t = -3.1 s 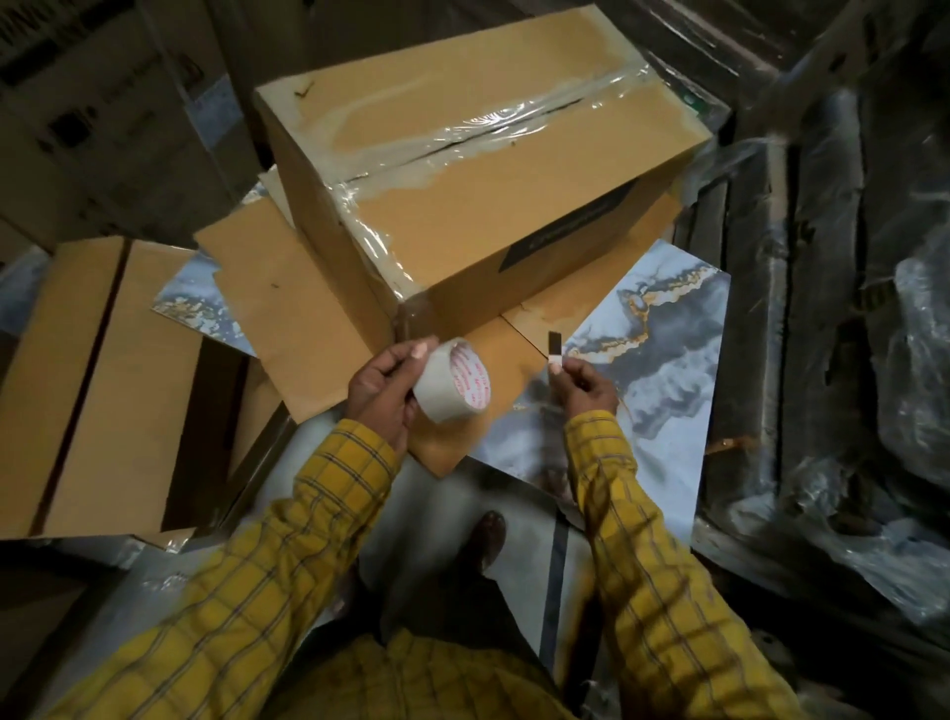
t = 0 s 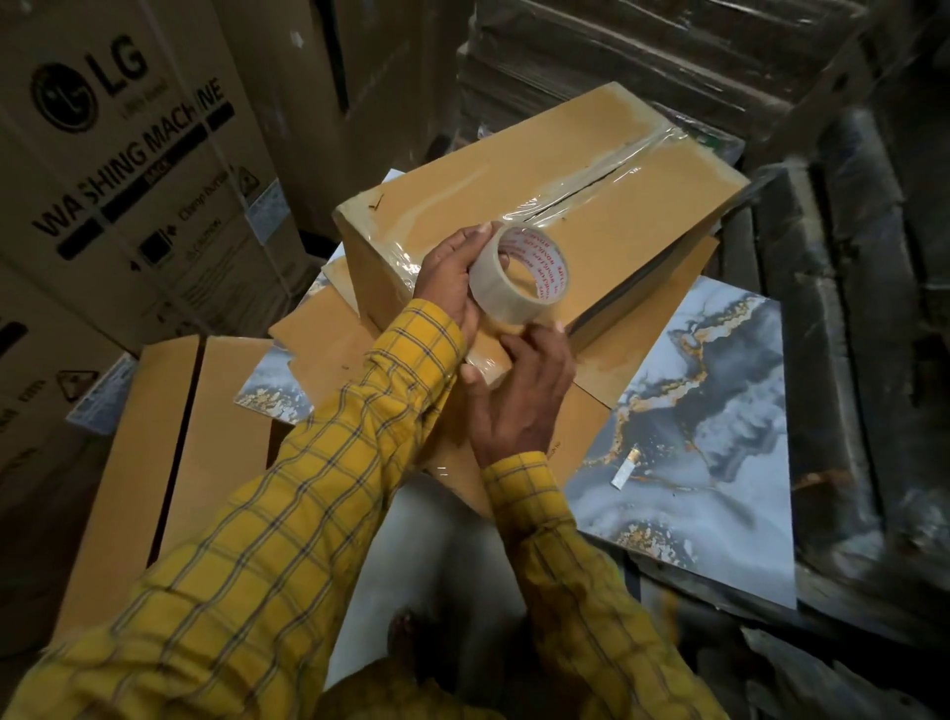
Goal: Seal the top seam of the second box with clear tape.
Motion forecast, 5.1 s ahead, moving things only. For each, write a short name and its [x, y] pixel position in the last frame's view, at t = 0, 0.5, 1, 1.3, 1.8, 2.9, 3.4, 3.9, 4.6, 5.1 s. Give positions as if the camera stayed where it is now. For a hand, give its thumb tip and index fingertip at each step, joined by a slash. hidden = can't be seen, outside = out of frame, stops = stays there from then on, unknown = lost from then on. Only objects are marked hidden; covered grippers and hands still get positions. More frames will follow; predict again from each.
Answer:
brown Crompton cardboard box: [549, 223] [562, 260] [568, 258] [566, 258] [568, 256] [551, 279] [536, 337] [528, 363] [529, 372] [543, 336]
roll of clear tape: [518, 273] [477, 219] [477, 239] [477, 240] [482, 243] [514, 189] [488, 267] [495, 321] [591, 256] [615, 170]
left hand: [489, 235]/[497, 234] [447, 172]/[457, 175] [461, 189]/[468, 196] [458, 187]/[468, 194] [465, 191]/[477, 201] [525, 141]/[510, 148] [490, 216]/[482, 214] [492, 263]/[489, 267] [592, 204]/[586, 214] [591, 145]/[587, 145]
right hand: [477, 362]/[509, 340] [542, 379]/[565, 364] [522, 372]/[559, 361] [526, 379]/[564, 355] [541, 393]/[567, 349] [616, 247]/[662, 228] [603, 316]/[647, 281] [599, 358]/[646, 317] [601, 303]/[642, 270] [614, 170]/[617, 175]

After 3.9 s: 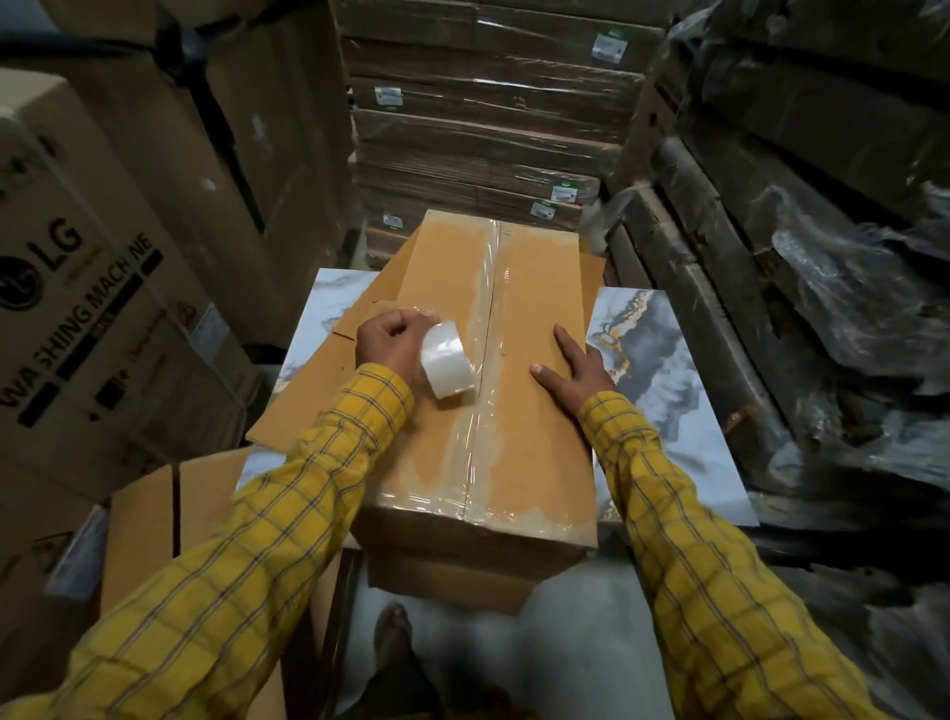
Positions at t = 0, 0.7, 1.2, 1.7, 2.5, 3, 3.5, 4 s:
brown Crompton cardboard box: [484, 393] [487, 398] [489, 355] stops
roll of clear tape: [447, 359] [504, 293] [501, 228] [487, 211] [482, 205] [476, 205] [474, 205] [481, 201]
left hand: [432, 317]/[431, 321] [492, 257]/[491, 264] [478, 215]/[476, 217] [465, 200]/[464, 202] [422, 206]/[421, 212] [428, 219]/[417, 238] [403, 220]/[399, 225] [439, 205]/[420, 209]
right hand: [533, 366]/[558, 326] [521, 325]/[544, 293] [500, 229]/[503, 232] [486, 201]/[486, 204] [458, 179]/[468, 183] [452, 182]/[465, 191] [450, 183]/[465, 192] [477, 170]/[481, 185]

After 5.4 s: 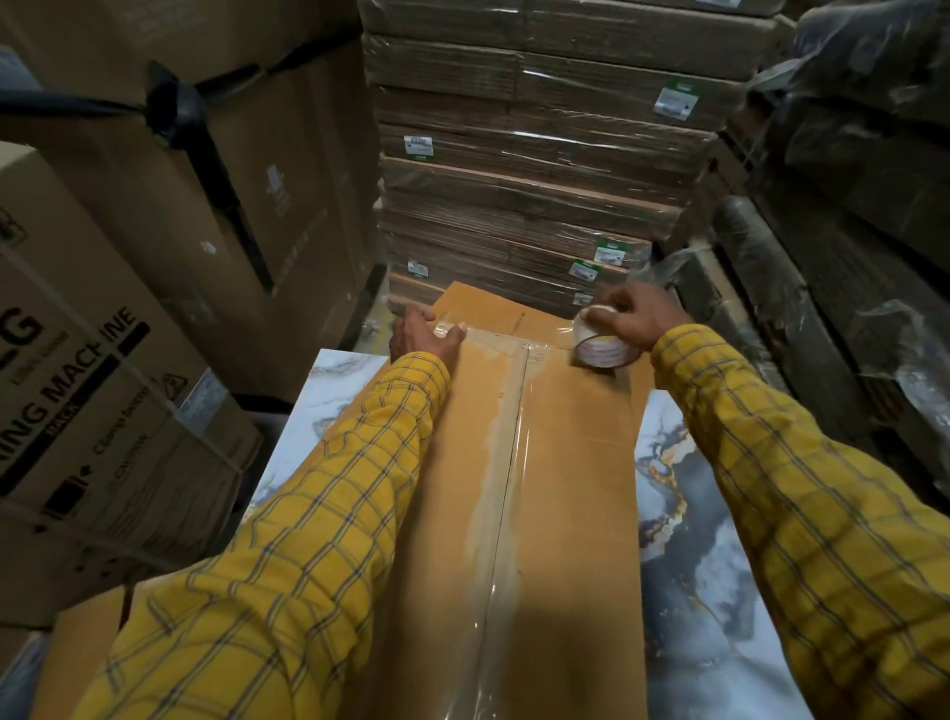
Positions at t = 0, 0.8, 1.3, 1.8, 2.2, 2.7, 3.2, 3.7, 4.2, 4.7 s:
brown Crompton cardboard box: [508, 520] [508, 520] [508, 520] [508, 520] [508, 520] [508, 520] [508, 520] [508, 520] [508, 520] [501, 501]
roll of clear tape: [604, 337] [623, 343] [650, 345] [659, 353] [666, 383] [650, 384] [651, 387] [652, 388] [652, 390] [664, 393]
left hand: [463, 326]/[432, 318] [460, 324]/[431, 322] [459, 324]/[434, 322] [460, 324]/[434, 323] [458, 324]/[433, 322] [449, 328]/[445, 335] [440, 297]/[444, 292] [515, 325]/[499, 344] [616, 361]/[615, 366] [658, 420]/[644, 370]
right hand: [587, 312]/[590, 315] [619, 303]/[628, 333] [646, 307]/[656, 328] [657, 319]/[671, 341] [647, 347]/[658, 360] [611, 360]/[648, 357] [608, 360]/[650, 353] [610, 359]/[649, 354] [615, 365]/[652, 359] [636, 365]/[652, 375]

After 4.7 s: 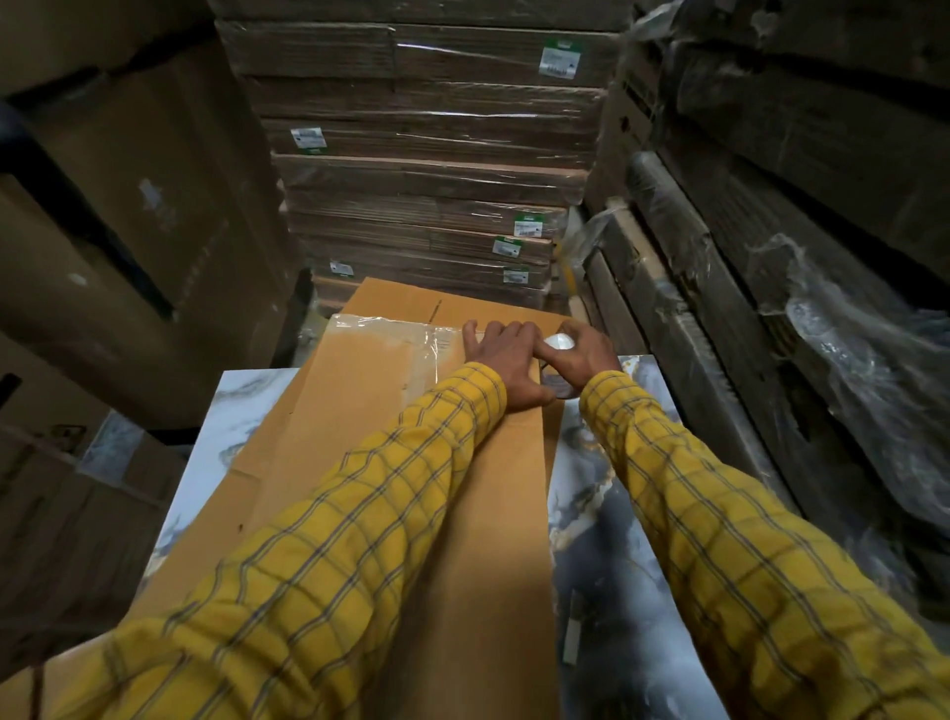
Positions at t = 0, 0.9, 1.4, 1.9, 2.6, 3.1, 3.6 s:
brown Crompton cardboard box: [408, 505] [311, 448] [295, 448] [288, 457] [281, 474] stops
roll of clear tape: [560, 365] [580, 442] [565, 511] [555, 522] [568, 528] [574, 535] [570, 514]
small cutter blade with white grip: [573, 632] [573, 632] [573, 632] [573, 632] [573, 632] [576, 638] [632, 540]
left hand: [554, 393]/[538, 344] [564, 428]/[565, 397] [567, 469]/[560, 457] [550, 457]/[558, 447] [540, 467]/[565, 416] [554, 524]/[532, 516] [564, 504]/[547, 488]
right hand: [526, 341]/[549, 348] [599, 412]/[589, 420] [571, 495]/[565, 491] [557, 497]/[558, 507] [578, 513]/[574, 537] [567, 636]/[598, 635] [628, 557]/[639, 565]

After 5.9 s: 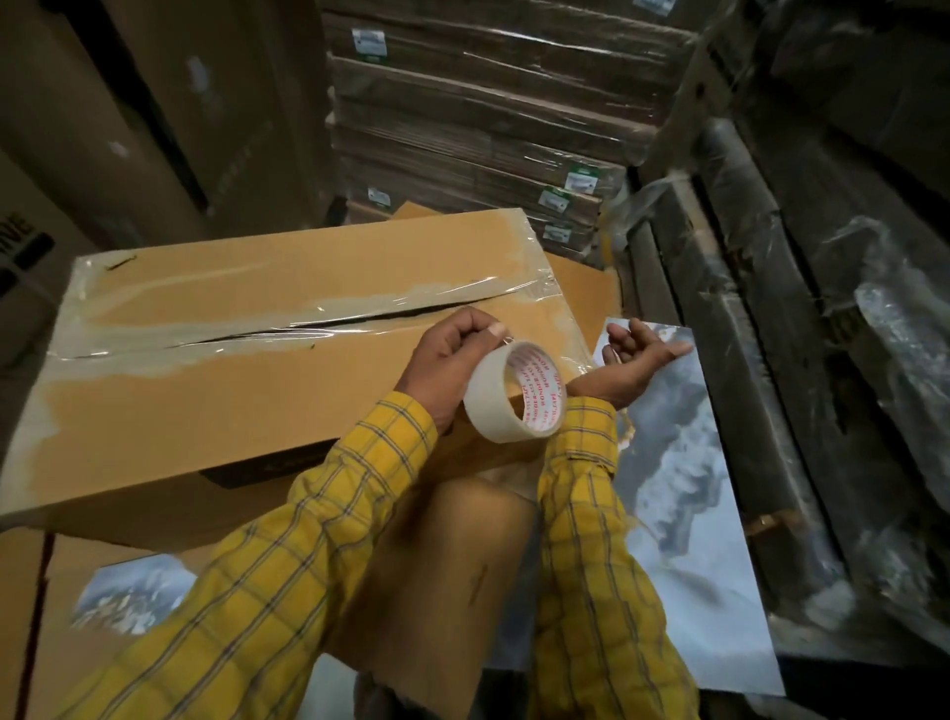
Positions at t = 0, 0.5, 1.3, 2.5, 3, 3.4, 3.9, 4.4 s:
brown Crompton cardboard box: [304, 364] [304, 364] [304, 364] [304, 364] [304, 364] [304, 364] [311, 360] [364, 371]
roll of clear tape: [515, 392] [516, 379] [493, 387] [660, 357] [641, 445] [645, 446] [615, 468] [615, 468]
small cutter blade with white grip: [615, 353] [613, 393] [603, 541] stops
left hand: [496, 329]/[501, 340] [501, 320]/[509, 331] [500, 328]/[503, 341] [578, 390]/[564, 317] [562, 393]/[572, 336] [555, 392]/[572, 334] [509, 356]/[532, 309] [367, 246]/[347, 228]
right hand: [668, 348]/[629, 320] [618, 392]/[617, 396] [500, 325]/[503, 312] [652, 395]/[651, 382] [625, 475]/[622, 451] [619, 455]/[633, 430] [532, 366]/[573, 339] [389, 373]/[477, 359]

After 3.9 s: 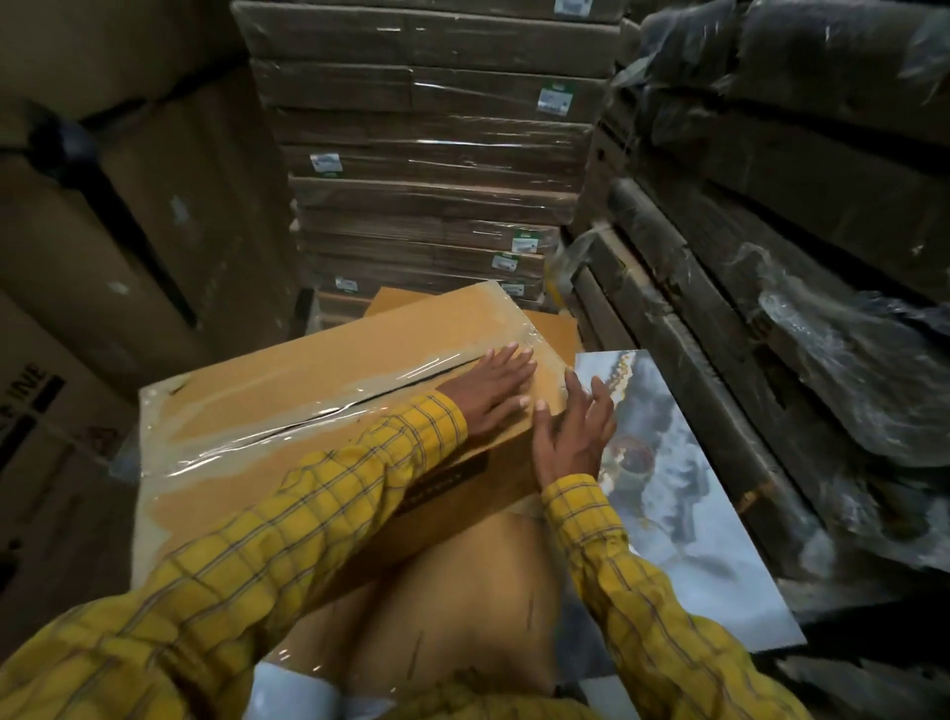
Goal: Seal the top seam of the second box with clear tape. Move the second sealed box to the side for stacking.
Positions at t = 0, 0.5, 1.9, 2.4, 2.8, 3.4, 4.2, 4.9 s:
brown Crompton cardboard box: [349, 438] [387, 440] [460, 361] [474, 141] [464, 293] [449, 301] [448, 236] [468, 345]
left hand: [523, 399]/[530, 360] [383, 334]/[357, 322] [412, 267]/[353, 258] [407, 150]/[315, 62] [415, 322]/[344, 256] [252, 48]/[254, 74] [387, 140]/[260, 109] [429, 347]/[309, 327]
right hand: [543, 403]/[567, 376] [431, 431]/[497, 407] [500, 271]/[559, 273] [531, 142]/[591, 104] [507, 315]/[560, 273] [597, 82]/[547, 151] [545, 117]/[625, 153] [560, 324]/[616, 325]

